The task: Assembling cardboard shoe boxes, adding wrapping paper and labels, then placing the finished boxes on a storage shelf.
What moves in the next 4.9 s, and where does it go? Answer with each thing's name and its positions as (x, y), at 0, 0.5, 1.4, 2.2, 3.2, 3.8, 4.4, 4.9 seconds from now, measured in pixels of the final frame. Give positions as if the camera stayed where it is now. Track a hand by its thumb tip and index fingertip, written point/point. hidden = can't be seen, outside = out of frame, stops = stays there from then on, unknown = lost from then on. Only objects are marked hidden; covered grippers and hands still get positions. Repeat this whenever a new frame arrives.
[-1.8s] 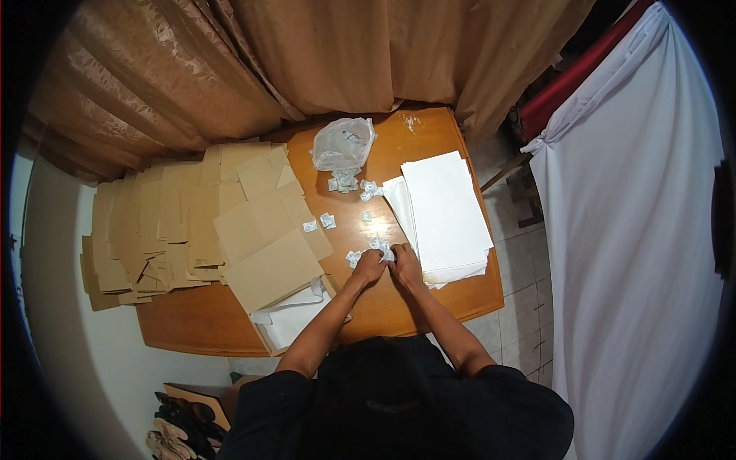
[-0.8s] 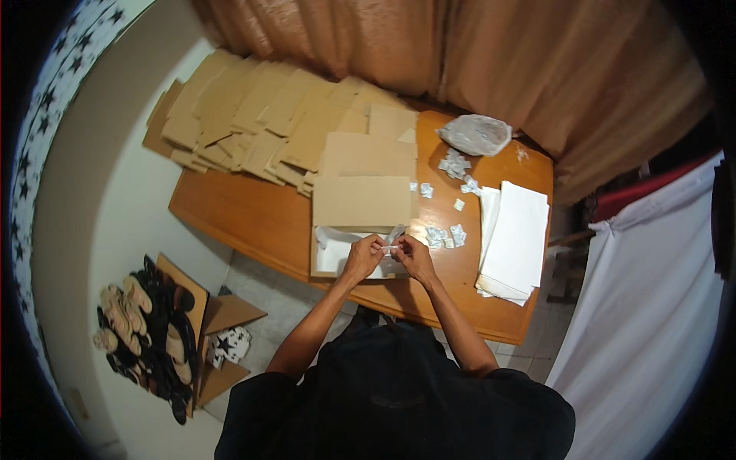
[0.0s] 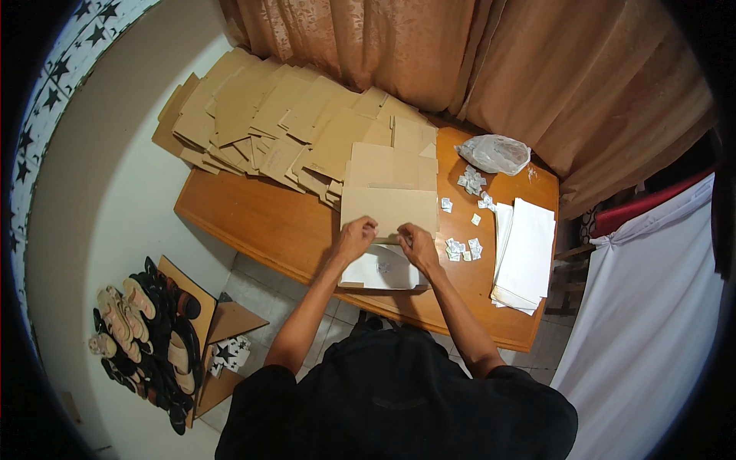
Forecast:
brown cardboard shoe box: (386, 242) (386, 245) (390, 263) (385, 261) (384, 259) (380, 260) (380, 268) (397, 276)
left hand: (375, 232)/(374, 226) (376, 192)/(380, 182) (375, 261)/(379, 250) (371, 283)/(378, 279) (372, 285)/(377, 279) (409, 298)/(399, 287) (400, 310)/(376, 299) (399, 307)/(379, 296)
right hand: (401, 239)/(401, 231) (408, 196)/(404, 187) (404, 259)/(406, 250) (401, 281)/(400, 278) (399, 284)/(398, 280) (422, 242)/(418, 230) (422, 292)/(416, 263) (426, 291)/(422, 259)

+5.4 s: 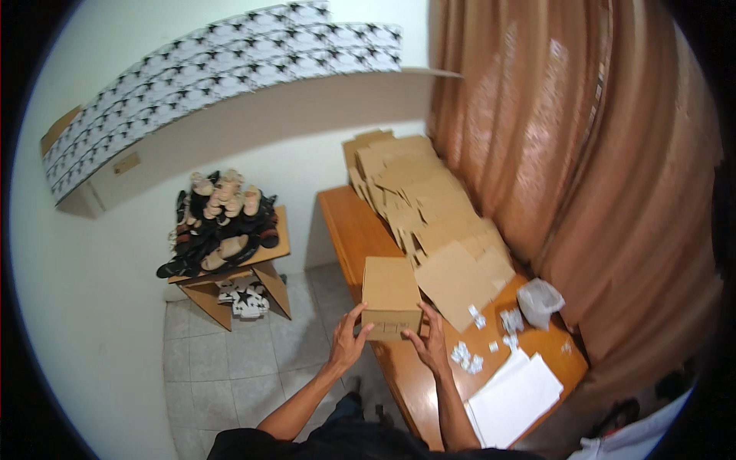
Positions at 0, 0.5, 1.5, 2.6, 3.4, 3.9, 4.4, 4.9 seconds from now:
brown cardboard shoe box: (391, 297) (262, 271) (63, 240) (53, 143) (64, 116) (66, 113) stops
left hand: (371, 326)/(364, 305) (275, 329)/(237, 290) (75, 281)/(50, 260) (49, 172)/(34, 158) (57, 140)/(47, 128) (59, 137)/(55, 132) (65, 136)/(61, 130) (67, 138)/(64, 130)
right hand: (404, 334)/(420, 306) (299, 304)/(299, 265) (80, 263)/(71, 229) (56, 161)/(49, 140) (61, 133)/(56, 115) (64, 131)/(64, 120) (65, 138)/(68, 120) (65, 141)/(68, 124)

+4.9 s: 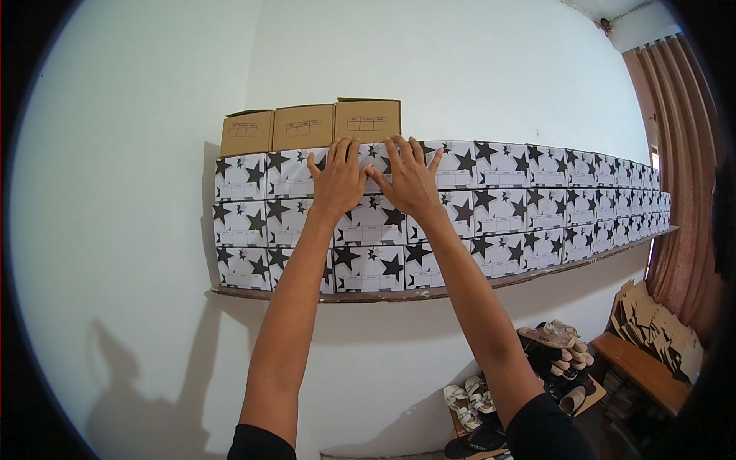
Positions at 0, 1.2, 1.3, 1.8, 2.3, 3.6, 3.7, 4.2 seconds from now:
left hand: (363, 168)/(355, 143) (504, 353)/(496, 324) (537, 373)/(528, 349) (644, 396)/(643, 387) (677, 386)/(676, 381) (672, 387)/(665, 387) (671, 387)/(662, 389) (689, 358)/(683, 364)
right hand: (370, 171)/(392, 141) (541, 342)/(555, 303) (573, 363)/(583, 330) unknown

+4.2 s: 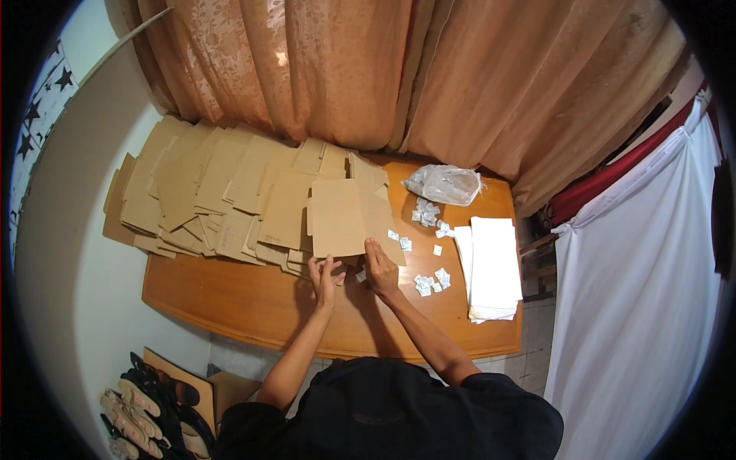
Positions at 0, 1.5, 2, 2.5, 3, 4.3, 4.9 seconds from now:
brown cardboard shoe box: (354, 216) (442, 272) (453, 289) (420, 313) (414, 311) (405, 323) (403, 326)
left hand: (328, 258)/(321, 257) (371, 323)/(364, 324) (459, 328)/(421, 302) (419, 321)/(393, 303) (382, 324)/(377, 302) (364, 309)/(361, 285) (394, 332)/(376, 304)
right hand: (370, 257)/(369, 240) (473, 307)/(475, 303) (461, 340)/(465, 336) (450, 331)/(450, 330) (454, 313)/(463, 304) (442, 318)/(445, 299) (416, 322)/(422, 302)

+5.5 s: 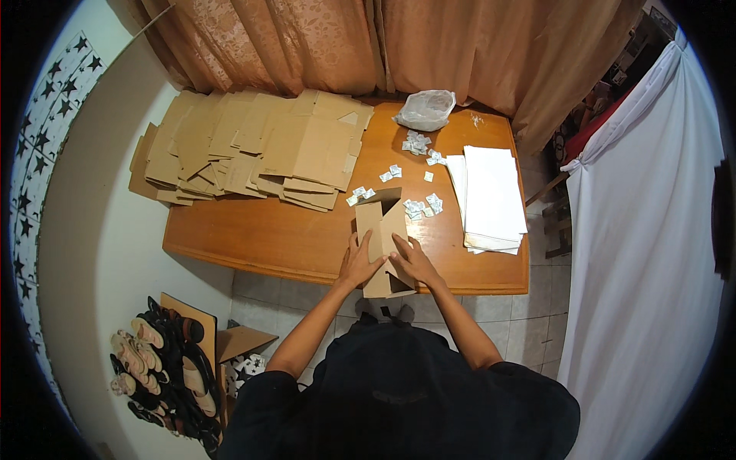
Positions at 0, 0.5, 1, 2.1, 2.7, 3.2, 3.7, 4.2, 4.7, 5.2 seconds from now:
left hand: (385, 260)/(368, 230) (384, 256)/(373, 230) (377, 266)/(383, 260) (381, 266)/(384, 260) (375, 258)/(378, 242) (376, 245)/(370, 228) (384, 237)/(367, 221) stops
right hand: (391, 256)/(396, 237) (394, 302)/(396, 279) (387, 281)/(392, 274) (388, 274)/(405, 263) (398, 266)/(413, 250) (406, 234)/(416, 223) (393, 213)/(385, 207) (394, 227)/(388, 222) (395, 231)/(389, 220) (392, 233)/(385, 225)

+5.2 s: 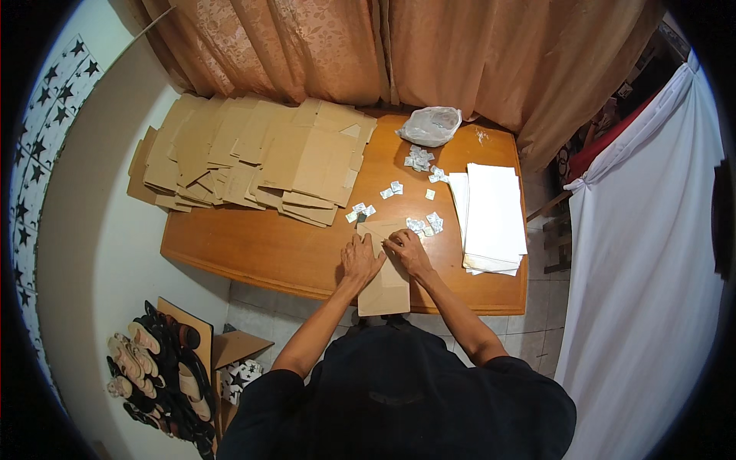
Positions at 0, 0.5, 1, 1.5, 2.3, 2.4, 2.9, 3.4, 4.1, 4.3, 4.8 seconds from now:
brown cardboard shoe box: (383, 268) (384, 268) (384, 267) (384, 267) (385, 265) (385, 264) (386, 263) (386, 265) (390, 240) (393, 233) (397, 233)
left hand: (383, 256)/(367, 242) (383, 256)/(367, 240) (378, 262)/(366, 240) (381, 267)/(367, 243) (382, 261)/(366, 239) (383, 261)/(367, 239) (379, 266)/(366, 240) (378, 241)/(368, 210) (363, 227)/(340, 203) (364, 224)/(341, 199) (358, 236)/(343, 213)
right hand: (392, 252)/(385, 244) (399, 248)/(401, 233) (403, 251)/(407, 235) (402, 256)/(403, 238) (392, 247)/(383, 238) (391, 250)/(382, 240) (402, 251)/(406, 233) (418, 278)/(424, 291) (421, 268)/(437, 257) (427, 260)/(445, 243) (432, 260)/(448, 242)

